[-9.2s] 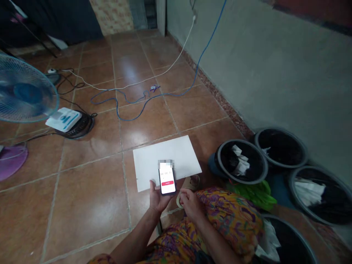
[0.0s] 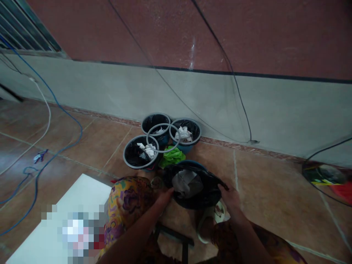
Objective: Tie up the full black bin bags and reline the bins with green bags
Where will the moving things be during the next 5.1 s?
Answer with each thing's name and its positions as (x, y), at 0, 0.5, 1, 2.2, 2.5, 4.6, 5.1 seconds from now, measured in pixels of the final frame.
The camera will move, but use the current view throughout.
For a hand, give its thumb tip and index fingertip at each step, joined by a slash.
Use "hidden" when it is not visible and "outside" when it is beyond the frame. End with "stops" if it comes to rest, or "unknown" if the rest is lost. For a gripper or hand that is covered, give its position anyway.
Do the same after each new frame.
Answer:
black bin bag with red drawstring: (193, 188) (190, 185) (187, 182) (190, 182) (191, 183) (190, 187) (190, 186)
right hand: (219, 184)/(220, 183) (213, 195)/(212, 195) (207, 172)/(207, 173) unknown

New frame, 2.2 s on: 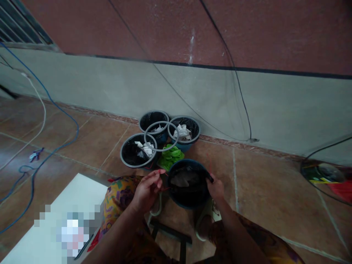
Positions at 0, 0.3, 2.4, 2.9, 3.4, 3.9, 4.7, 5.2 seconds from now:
left hand: (160, 174)/(165, 172) (174, 173)/(177, 175) unknown

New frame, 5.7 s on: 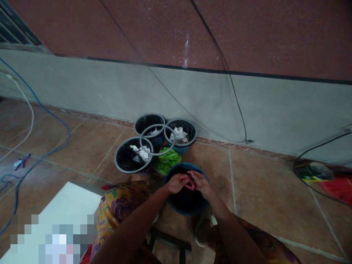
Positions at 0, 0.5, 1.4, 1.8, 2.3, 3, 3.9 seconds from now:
left hand: (191, 180)/(190, 187) (188, 179)/(188, 179) (185, 179)/(189, 179) (184, 184)/(186, 184) (178, 189)/(180, 187) (179, 198)/(179, 185) (185, 191)/(188, 183)
right hand: (191, 171)/(187, 173) (191, 185)/(189, 187) (186, 181)/(184, 183) (194, 178)/(192, 179) (200, 184)/(199, 176) (193, 185)/(187, 181) (209, 177)/(201, 173)

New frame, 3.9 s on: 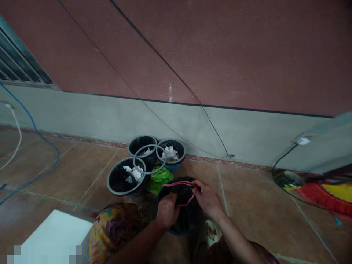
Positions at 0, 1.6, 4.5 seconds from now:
black bin bag with red drawstring: (181, 204) (205, 162) (204, 164)
green bin bag: (162, 178) hidden (200, 181)
right hand: (195, 189)/(188, 186) (206, 171)/(210, 164) (200, 164)/(203, 166)

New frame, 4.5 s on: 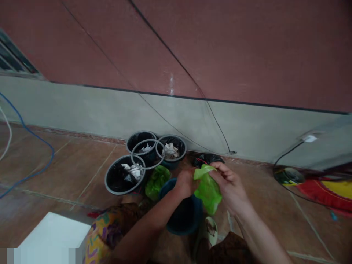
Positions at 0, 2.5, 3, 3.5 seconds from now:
green bin bag: (208, 188) (186, 205) (189, 205) (184, 208)
left hand: (200, 181)/(201, 172) (161, 192)/(162, 184) (161, 193)/(161, 187) (163, 184)/(164, 186)

